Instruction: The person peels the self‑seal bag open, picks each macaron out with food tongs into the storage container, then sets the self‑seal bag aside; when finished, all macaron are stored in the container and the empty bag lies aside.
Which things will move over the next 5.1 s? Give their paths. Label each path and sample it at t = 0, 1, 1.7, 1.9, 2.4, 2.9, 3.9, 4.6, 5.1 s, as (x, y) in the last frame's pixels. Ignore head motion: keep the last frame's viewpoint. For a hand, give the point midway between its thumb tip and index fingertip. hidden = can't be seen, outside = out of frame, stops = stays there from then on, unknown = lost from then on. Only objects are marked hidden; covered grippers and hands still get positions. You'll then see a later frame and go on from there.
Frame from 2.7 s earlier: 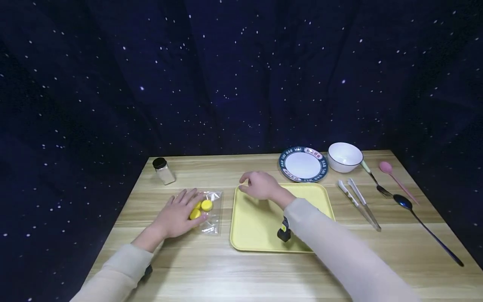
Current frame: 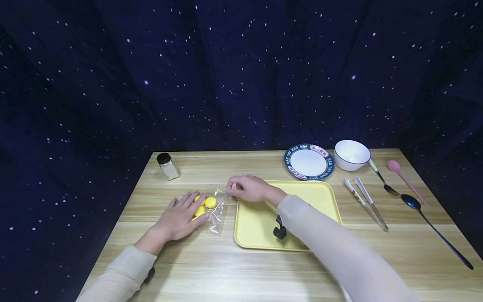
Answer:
right hand: (224, 191) (221, 206) (227, 210) (227, 213) (230, 208) (224, 202) (218, 197) stops

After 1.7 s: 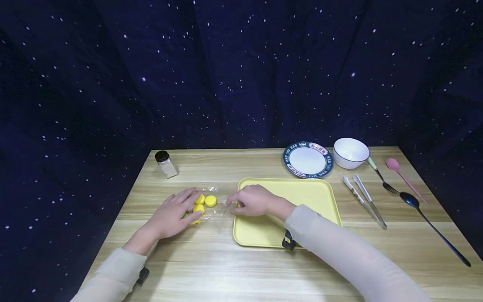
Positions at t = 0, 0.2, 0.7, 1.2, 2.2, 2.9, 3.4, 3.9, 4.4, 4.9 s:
left hand: (197, 202) (194, 204) (192, 205) (192, 204) (199, 202) (194, 203) (190, 202) (184, 202) stops
right hand: (225, 208) (226, 212) (229, 206) (222, 201) (217, 195) (215, 194) (214, 196) (218, 192) (212, 196) (213, 197)

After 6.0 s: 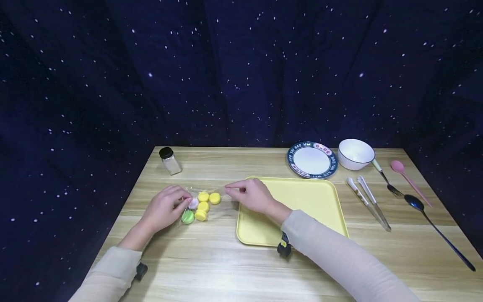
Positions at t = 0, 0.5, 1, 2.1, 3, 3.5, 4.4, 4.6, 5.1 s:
white-tipped metal food tongs: (370, 202) (370, 202) (372, 200) (335, 177) (246, 196) (235, 195) (238, 198) (252, 195) (315, 191)
yellow macaron: (215, 198) (215, 198) (215, 198) (215, 198) (215, 198) (215, 198) (220, 200) (233, 197) (295, 189)
right hand: (224, 188) (299, 175) (361, 195) (328, 179) (248, 196) (236, 195) (240, 197) (255, 195) (315, 191)

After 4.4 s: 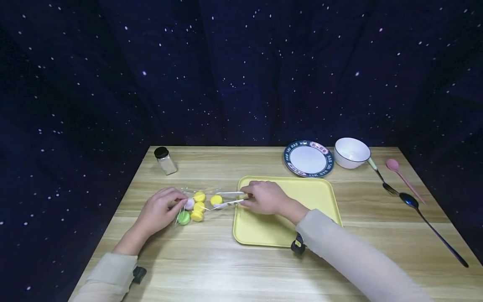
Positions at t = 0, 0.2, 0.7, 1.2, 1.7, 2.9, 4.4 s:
white-tipped metal food tongs: (234, 199) (248, 195) (311, 190) (329, 190) (331, 185) (224, 201) (215, 208)
yellow macaron: (217, 200) (230, 197) (292, 188) (309, 188) stops
right hand: (236, 197) (251, 195) (311, 191) (329, 189) (328, 186) (229, 202) (222, 208)

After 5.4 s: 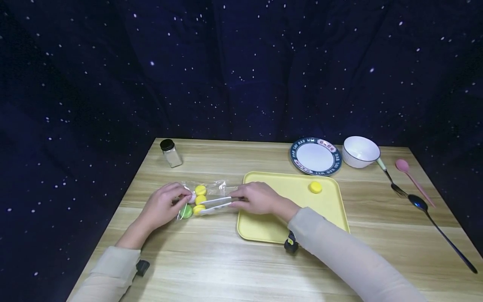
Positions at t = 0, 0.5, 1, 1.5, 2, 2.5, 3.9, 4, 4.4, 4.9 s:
white-tipped metal food tongs: (220, 204) (247, 194) (311, 181) (319, 186) (318, 191) (319, 187) (237, 195) (233, 196) (219, 198) (232, 197)
yellow macaron: (198, 210) (227, 198) (287, 179) (296, 183) (291, 190) (297, 184) stops
yellow macaron: (201, 200) (201, 200) (201, 200) (201, 200) (201, 200) (201, 200) (201, 200) (201, 200) (200, 201) (213, 202)
right hand: (225, 202) (254, 193) (312, 181) (323, 187) (318, 191) (320, 187) (240, 193) (235, 194) (223, 197) (236, 196)

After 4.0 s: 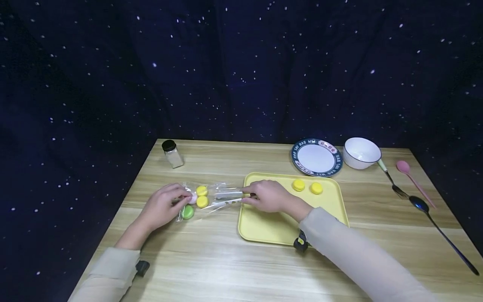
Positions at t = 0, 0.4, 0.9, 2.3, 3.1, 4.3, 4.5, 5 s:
white-tipped metal food tongs: (234, 196) (220, 198) (233, 198) (304, 183) (249, 192) (222, 195) (225, 197) (229, 198)
yellow macaron: (202, 201) (201, 202) (214, 202) (283, 183) hidden (283, 183) stops
yellow macaron: (202, 191) (202, 191) (202, 191) (202, 191) (202, 191) (202, 196) (206, 199) (211, 200)
right hand: (237, 195) (224, 197) (238, 196) (305, 180) (253, 190) (225, 191) (229, 194) (232, 195)

